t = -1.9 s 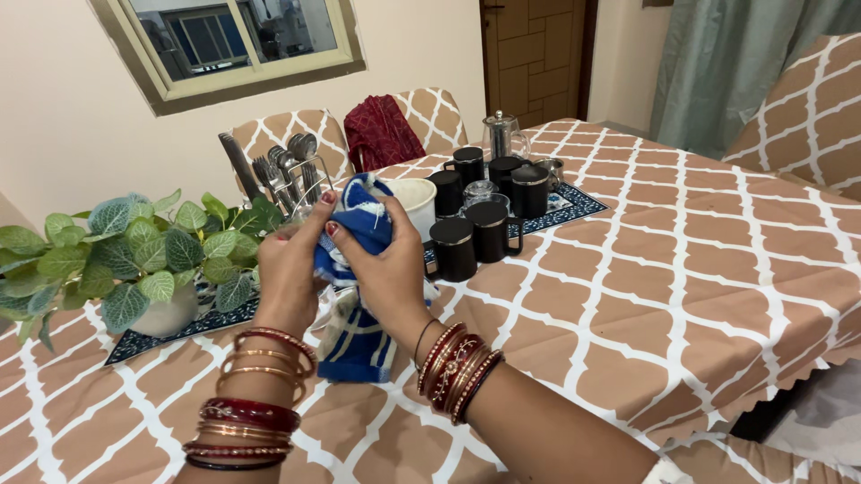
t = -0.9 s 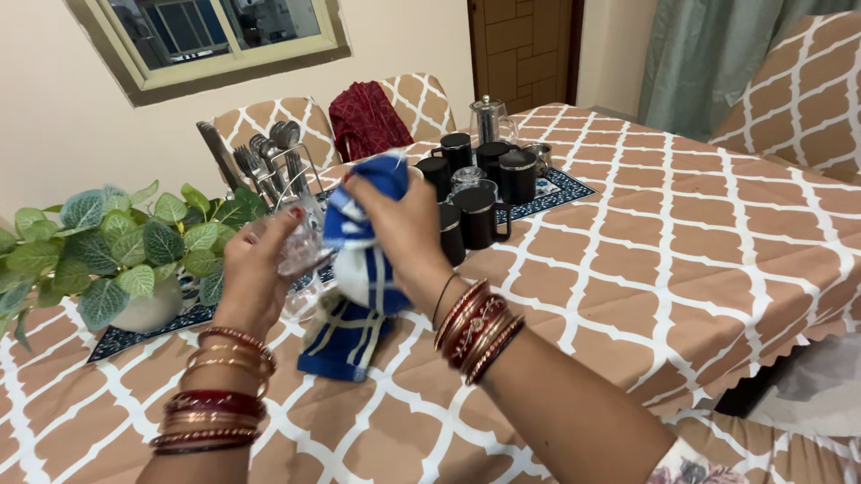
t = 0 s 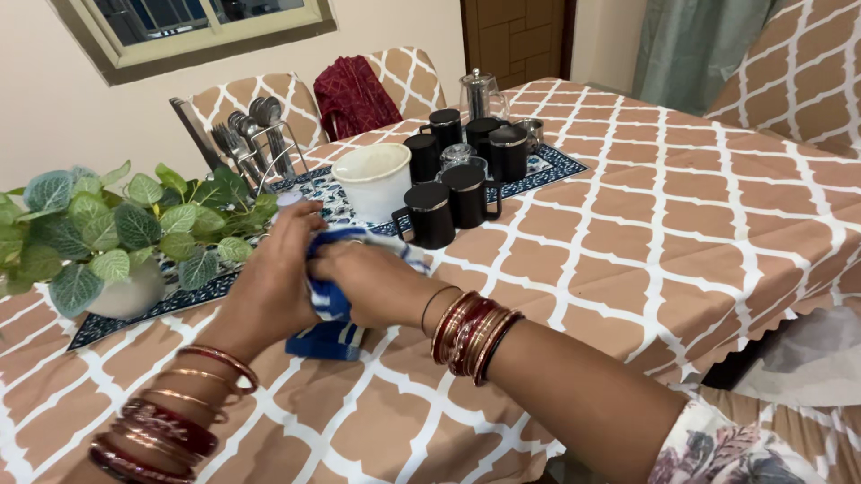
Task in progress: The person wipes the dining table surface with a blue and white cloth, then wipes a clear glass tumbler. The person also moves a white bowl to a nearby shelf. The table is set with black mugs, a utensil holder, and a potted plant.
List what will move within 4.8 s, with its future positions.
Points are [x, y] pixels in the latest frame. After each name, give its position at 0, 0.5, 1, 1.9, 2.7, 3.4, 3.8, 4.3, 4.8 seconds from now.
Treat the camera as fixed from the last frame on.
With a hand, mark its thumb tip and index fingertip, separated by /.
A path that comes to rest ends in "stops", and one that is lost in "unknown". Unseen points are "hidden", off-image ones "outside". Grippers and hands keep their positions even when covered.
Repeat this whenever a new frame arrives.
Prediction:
blue and white cloth: [336, 293] [342, 289] [341, 275] [311, 259] [363, 299] [369, 295] [356, 302] [373, 306] [344, 303]
clear glass cup with handle: [290, 235] [299, 244] [290, 257] [268, 261] [278, 295] [285, 294] [286, 308] [292, 298] [293, 301]
left hand: [333, 297]/[324, 220] [315, 267]/[276, 209] [278, 222]/[291, 225] [233, 216]/[291, 214] [240, 277]/[286, 263] [253, 270]/[295, 264] [255, 284]/[307, 275] [241, 282]/[287, 270] [259, 288]/[306, 277]
right hand: [345, 303]/[315, 282] [354, 288]/[331, 248] [322, 236]/[328, 218] [305, 289]/[299, 210] [347, 338]/[307, 290] [348, 343]/[311, 314] [341, 346]/[301, 300] [342, 359]/[321, 353] [331, 357]/[277, 307]

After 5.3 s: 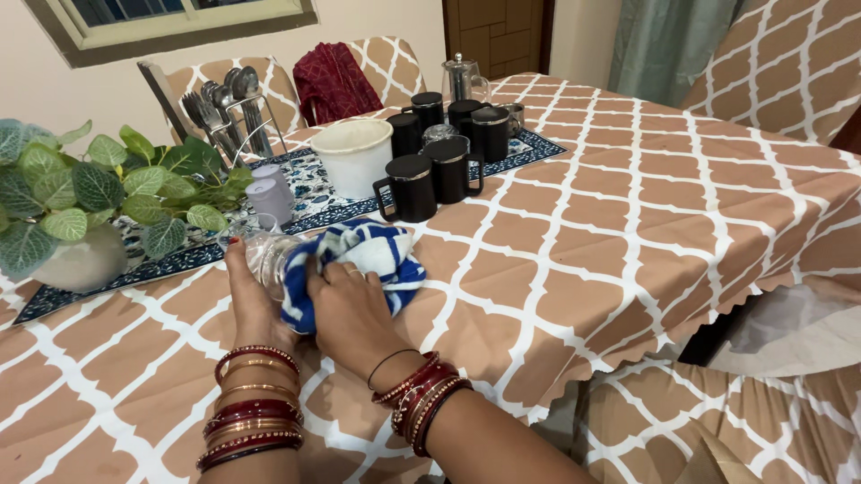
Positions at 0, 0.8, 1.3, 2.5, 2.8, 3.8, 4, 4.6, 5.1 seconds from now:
blue and white cloth: [352, 263] [295, 265] [324, 265] [314, 258] [336, 277] [283, 239] [298, 236] [313, 245] [272, 202]
left hand: [234, 239]/[281, 238] [226, 244]/[281, 235] [238, 238]/[285, 231] [230, 234]/[263, 219] [230, 233]/[270, 218] [228, 229]/[284, 222] [235, 229]/[286, 218] [236, 228]/[290, 220] [239, 231]/[288, 230]
right hand: [332, 313]/[317, 285] [272, 242]/[259, 230] [323, 256]/[318, 253] [303, 303]/[252, 248] [335, 338]/[289, 303] [266, 233]/[275, 220] [294, 239]/[301, 222] [218, 237]/[214, 238] [283, 212]/[299, 205]

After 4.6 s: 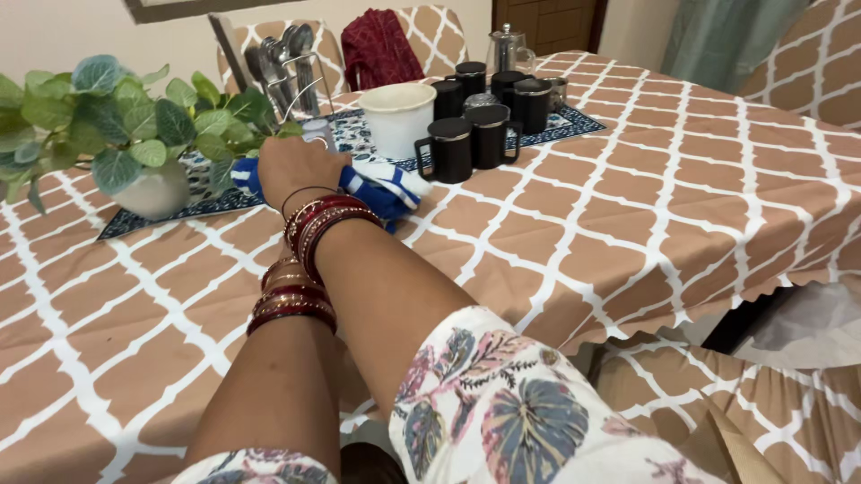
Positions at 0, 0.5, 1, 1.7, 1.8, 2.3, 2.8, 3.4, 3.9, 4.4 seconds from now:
blue and white cloth: [361, 186] [324, 146] [274, 159] [354, 215] [351, 205] [369, 214] [368, 217] [376, 213] [375, 215] [370, 218]
clear glass cup with handle: [326, 199] [328, 201] [313, 209] [315, 204] [317, 202] [313, 195] [311, 196] [314, 194] [313, 200] [307, 200]
left hand: [293, 164]/[338, 164] [296, 167]/[336, 174] [275, 168]/[319, 166] [292, 174]/[336, 175] [291, 170]/[333, 170] [278, 164]/[319, 166] [281, 169]/[314, 176] [280, 169]/[314, 176] [279, 172]/[311, 179] [275, 171]/[306, 180]
right hand: [280, 167]/[276, 170] [334, 155]/[348, 152] [289, 177]/[272, 160] [360, 214]/[365, 210] [355, 197]/[355, 193] [356, 247]/[333, 215] [354, 264]/[331, 233] [356, 256]/[345, 231] [356, 262]/[342, 232] [357, 264]/[334, 239]

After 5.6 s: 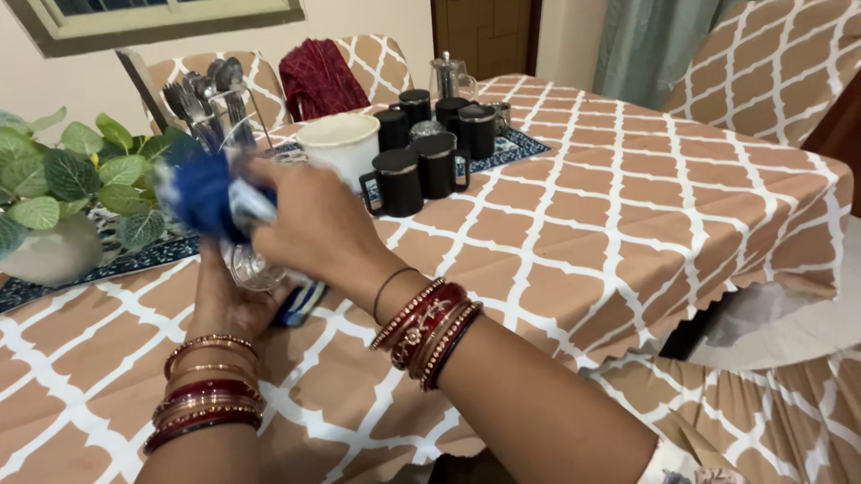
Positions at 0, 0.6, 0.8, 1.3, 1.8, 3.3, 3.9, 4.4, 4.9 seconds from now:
blue and white cloth: [222, 202] [314, 117] [311, 276] [313, 284] [277, 249] [329, 261] [329, 262] [352, 259] [328, 251]
clear glass cup with handle: [253, 262] [259, 257] [252, 250] [272, 251] hidden hidden hidden hidden hidden
left hand: [209, 226]/[260, 224] [213, 225]/[260, 230] [212, 226]/[267, 235] [249, 222]/[266, 231] [301, 280]/[286, 240] [324, 270]/[317, 220] [324, 284]/[326, 238] [326, 280]/[325, 226] [333, 293]/[297, 235]
right hand: [259, 224]/[240, 176] [324, 211]/[320, 140] [332, 310]/[292, 295] [339, 303]/[324, 281] [300, 271]/[293, 230] [334, 294]/[320, 277] [329, 294]/[317, 277] [336, 277]/[330, 277] [321, 276]/[312, 259]

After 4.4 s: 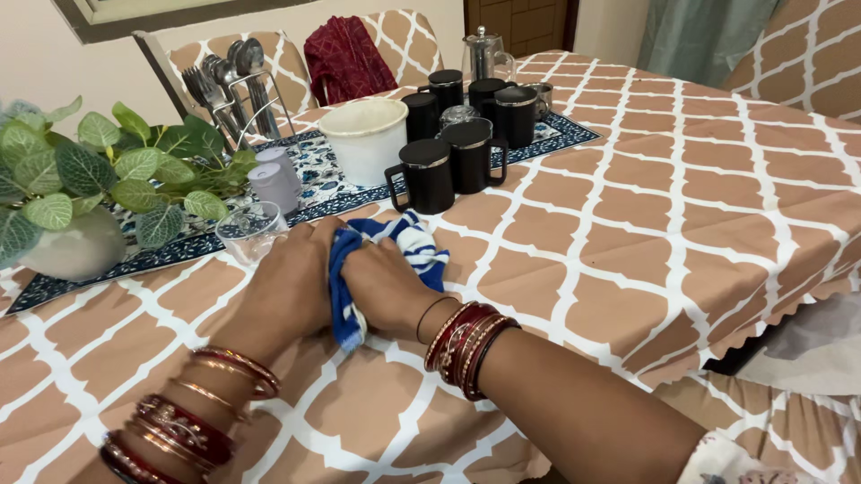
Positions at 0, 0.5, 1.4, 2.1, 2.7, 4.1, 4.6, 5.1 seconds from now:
blue and white cloth: [370, 262] [346, 253] hidden hidden hidden [367, 261] stops
clear glass cup with handle: hidden hidden [333, 92] [560, 138] [555, 164] [564, 159] stops
white plastic bowl: [365, 140] [365, 140] [365, 140] [365, 140] [365, 140] [365, 140] [356, 126] [343, 96]
left hand: [341, 289]/[340, 230] [348, 305]/[309, 241] [362, 51]/[281, 38] [588, 140]/[555, 119] [594, 160]/[554, 142] [327, 144]/[315, 138] [330, 140]/[317, 158] [316, 117]/[319, 130]
right hand: [353, 284]/[347, 284] [336, 284]/[327, 265] [346, 136]/[359, 81] [566, 155]/[577, 125] [567, 180]/[577, 151] [349, 152]/[341, 90] [353, 179]/[345, 136] [353, 161]/[335, 128]

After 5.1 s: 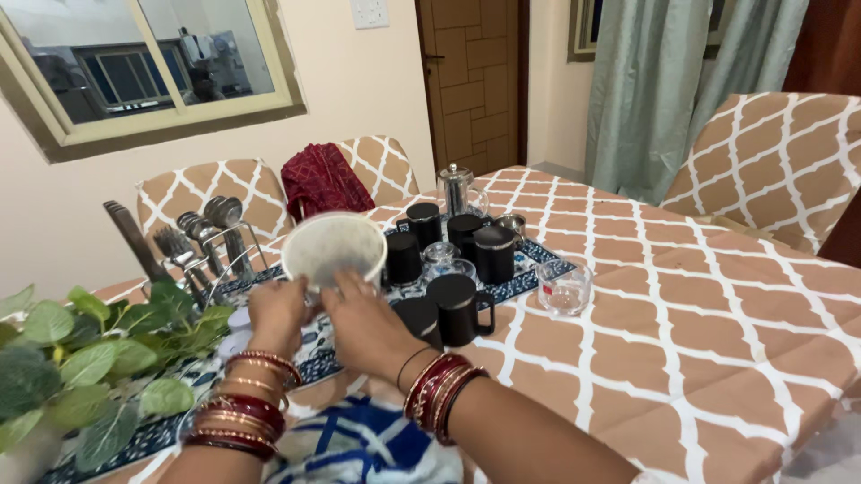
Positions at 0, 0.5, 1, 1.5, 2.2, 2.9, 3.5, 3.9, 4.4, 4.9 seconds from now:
blue and white cloth: [361, 444] outside outside [176, 175] [293, 377] [301, 384] [324, 461] [324, 461] hidden hidden
white plastic bowl: [335, 255] [216, 219] [106, 430] [121, 449] [117, 454] [102, 443] [151, 286] [100, 201] outside hidden
left hand: [305, 273]/[307, 284] [151, 267]/[151, 295] outside outside [67, 396]/[31, 435] [68, 379]/[29, 419] outside/[25, 277] outside outside unknown
right hand: [348, 331]/[327, 296] outside/[274, 444] outside/[274, 450] [74, 298]/[155, 106] [252, 480]/[225, 377] outside/[217, 415] [272, 338]/[266, 296] [178, 222]/[178, 190] outside unknown

